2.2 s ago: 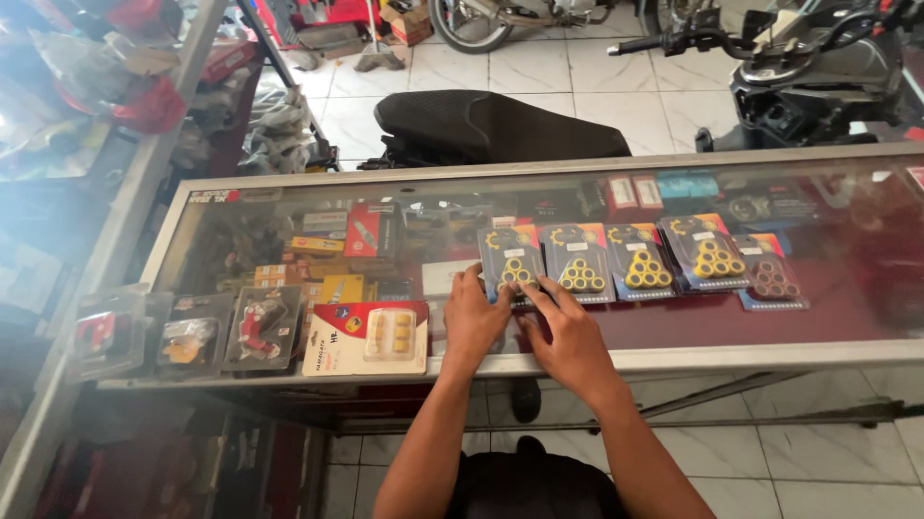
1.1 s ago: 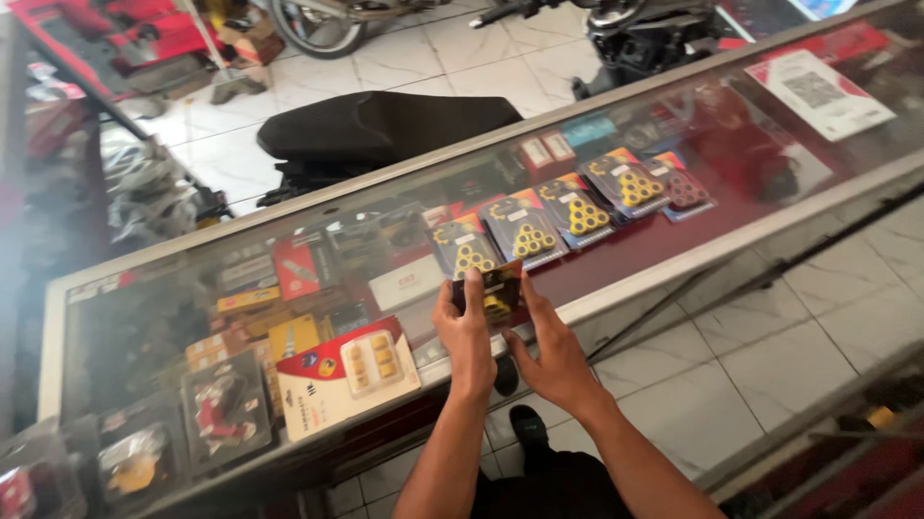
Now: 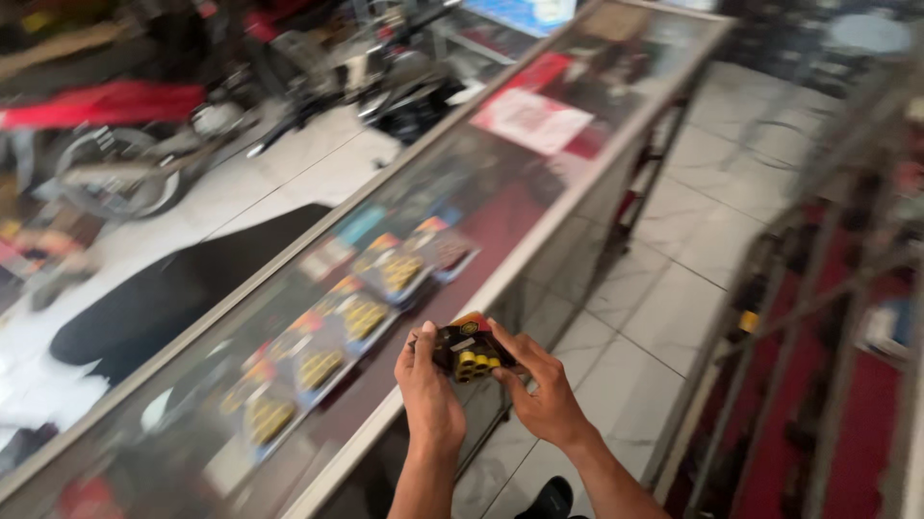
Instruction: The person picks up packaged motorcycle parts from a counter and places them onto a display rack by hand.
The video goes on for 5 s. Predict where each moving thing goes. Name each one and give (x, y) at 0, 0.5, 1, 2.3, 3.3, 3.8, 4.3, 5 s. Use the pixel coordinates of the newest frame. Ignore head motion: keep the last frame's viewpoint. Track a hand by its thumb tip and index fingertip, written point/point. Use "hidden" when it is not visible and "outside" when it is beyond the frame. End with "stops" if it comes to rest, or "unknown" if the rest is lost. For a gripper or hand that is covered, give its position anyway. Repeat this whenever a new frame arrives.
blister pack of yellow roller weights: (469, 350) (691, 356) (791, 365) (886, 192) outside outside outside outside
left hand: (424, 326)/(435, 337) (685, 389)/(676, 356) (764, 392)/(764, 365) (857, 200)/(858, 157) outside outside outside outside
right hand: (492, 373)/(491, 320) (715, 391)/(741, 349) (807, 408)/(852, 376) (888, 218)/outside outside outside outside outside

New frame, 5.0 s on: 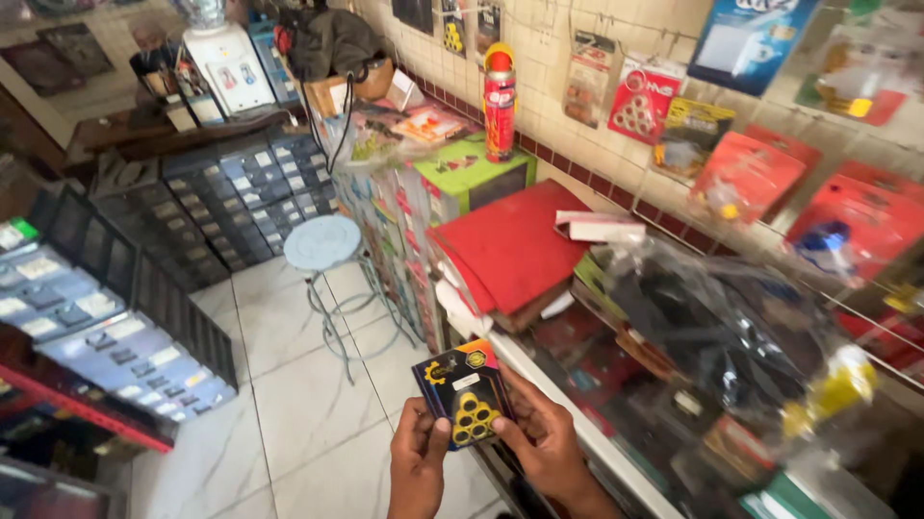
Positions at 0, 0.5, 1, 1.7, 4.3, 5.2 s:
blister pack of yellow roller weights: (465, 395) (485, 262) (508, 203) outside outside outside
left hand: (446, 419)/(448, 409) (491, 287)/(484, 266) (505, 221)/(507, 206) outside outside outside
right hand: (497, 421)/(500, 364) (512, 291)/(527, 253) (527, 238)/(553, 203) (524, 4)/outside outside (579, 6)/outside

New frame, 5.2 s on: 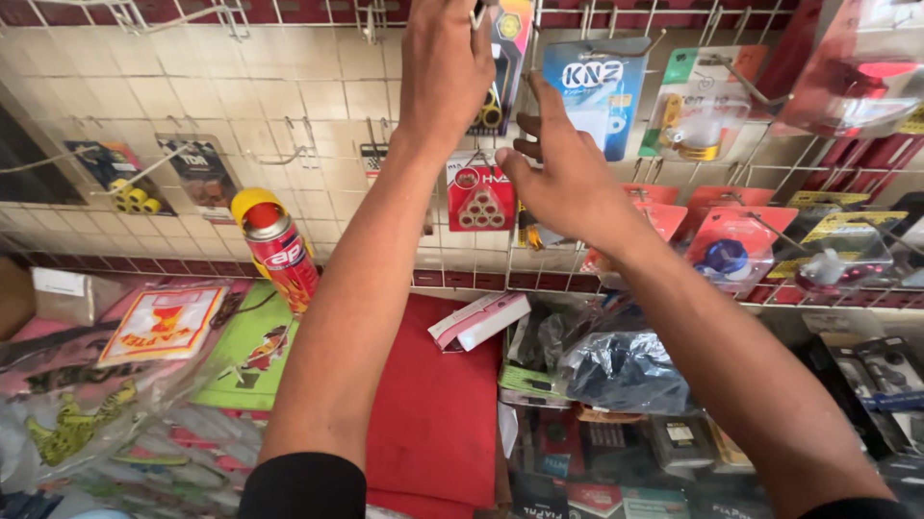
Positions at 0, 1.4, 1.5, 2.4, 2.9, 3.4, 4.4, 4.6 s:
blister pack of yellow roller weights: (501, 65) (505, 56) (508, 55) (495, 81) (508, 99) (508, 99) hidden hidden
left hand: (486, 16)/outside (493, 43)/outside (491, 45)/(472, 1) (495, 106)/(487, 65) (472, 175)/(463, 133) (497, 403)/(483, 374) outside outside
right hand: (505, 151)/(534, 70) (588, 152)/(562, 90) (589, 145)/(564, 89) (579, 164)/(563, 97) (602, 233)/(599, 173) (575, 444)/(565, 390) outside outside

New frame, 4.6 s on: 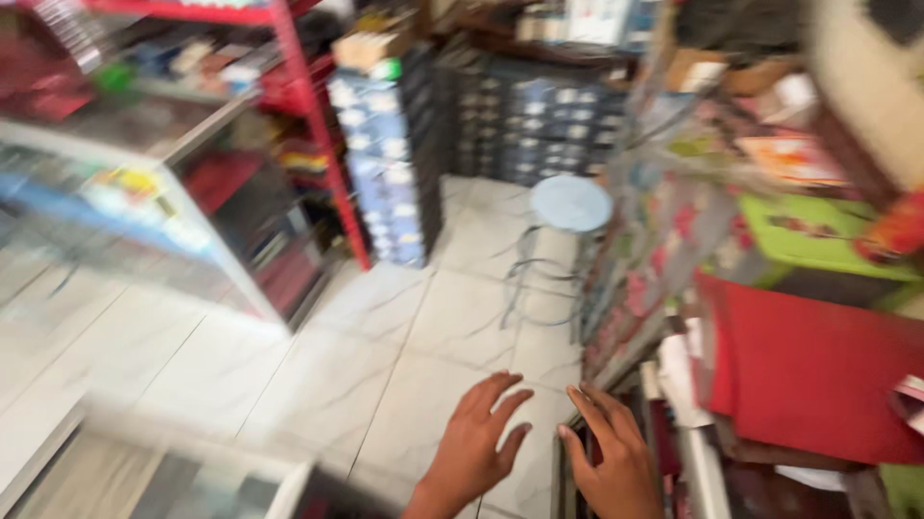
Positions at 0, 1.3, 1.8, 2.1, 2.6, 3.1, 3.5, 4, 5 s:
left hand: (529, 429)/(531, 396) outside unknown
right hand: (565, 431)/(575, 389) outside unknown

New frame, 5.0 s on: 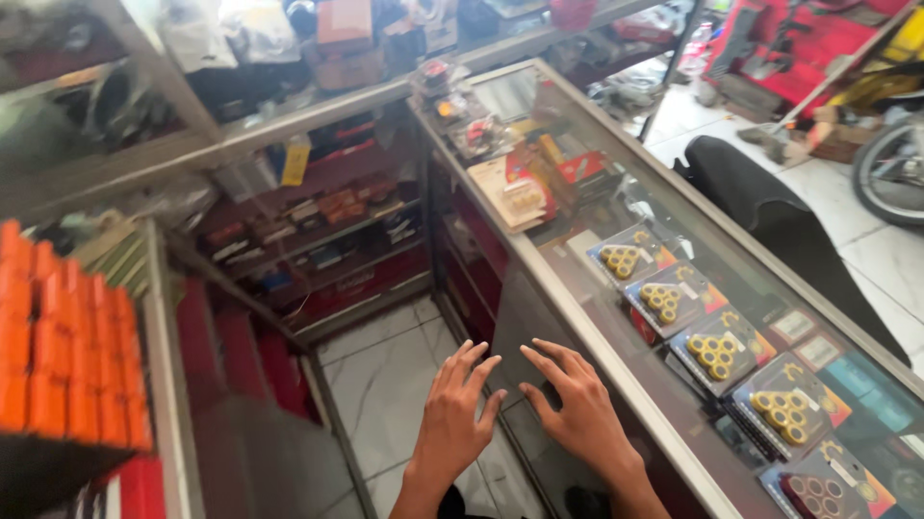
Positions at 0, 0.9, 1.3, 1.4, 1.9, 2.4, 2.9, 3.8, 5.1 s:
blister pack of yellow roller weights: (630, 257) (630, 257) (630, 257) (630, 257) (630, 257) (616, 244) (614, 241) (622, 257) (572, 360)
left hand: (502, 394)/(495, 356) (483, 292)/(491, 262) (516, 285)/(530, 258) (526, 285)/(540, 258) (571, 253)/(582, 241) (592, 251)/(594, 233) (589, 255)/(596, 241) (623, 242)/(619, 259) (550, 344)/(577, 344)
right hand: (524, 388)/(523, 345) (520, 296)/(536, 266) (549, 287)/(570, 262) (554, 288)/(576, 264) (561, 282)/(587, 254) (569, 281)/(600, 257) (584, 280)/(620, 262) (596, 286)/(657, 280) (544, 385)/(604, 414)

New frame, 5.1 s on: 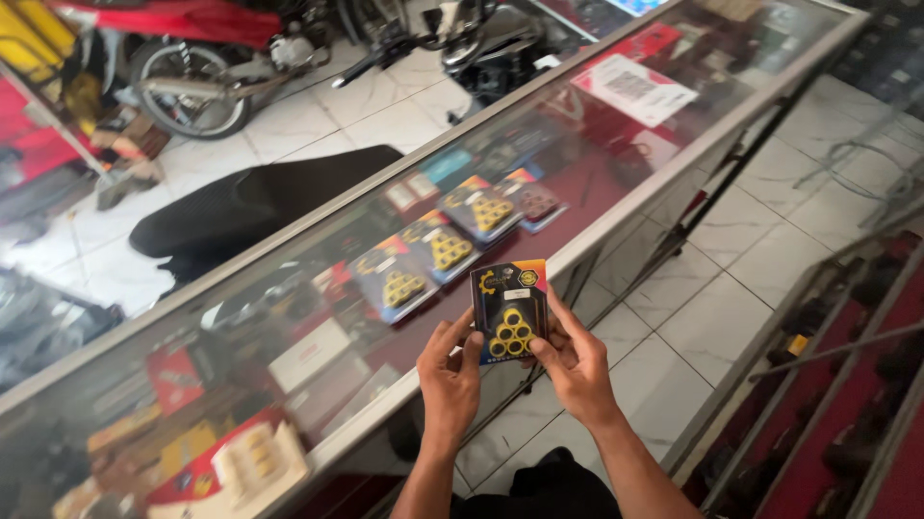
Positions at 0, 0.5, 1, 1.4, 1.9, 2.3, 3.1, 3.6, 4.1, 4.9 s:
blister pack of yellow roller weights: (510, 311) (675, 359) outside outside outside outside outside outside outside outside
left hand: (481, 334)/(477, 307) (635, 368)/(635, 334) (855, 442)/(875, 409) outside outside outside outside outside outside outside
right hand: (534, 339)/(547, 286) (700, 401)/(731, 347) outside outside outside outside outside outside outside outside

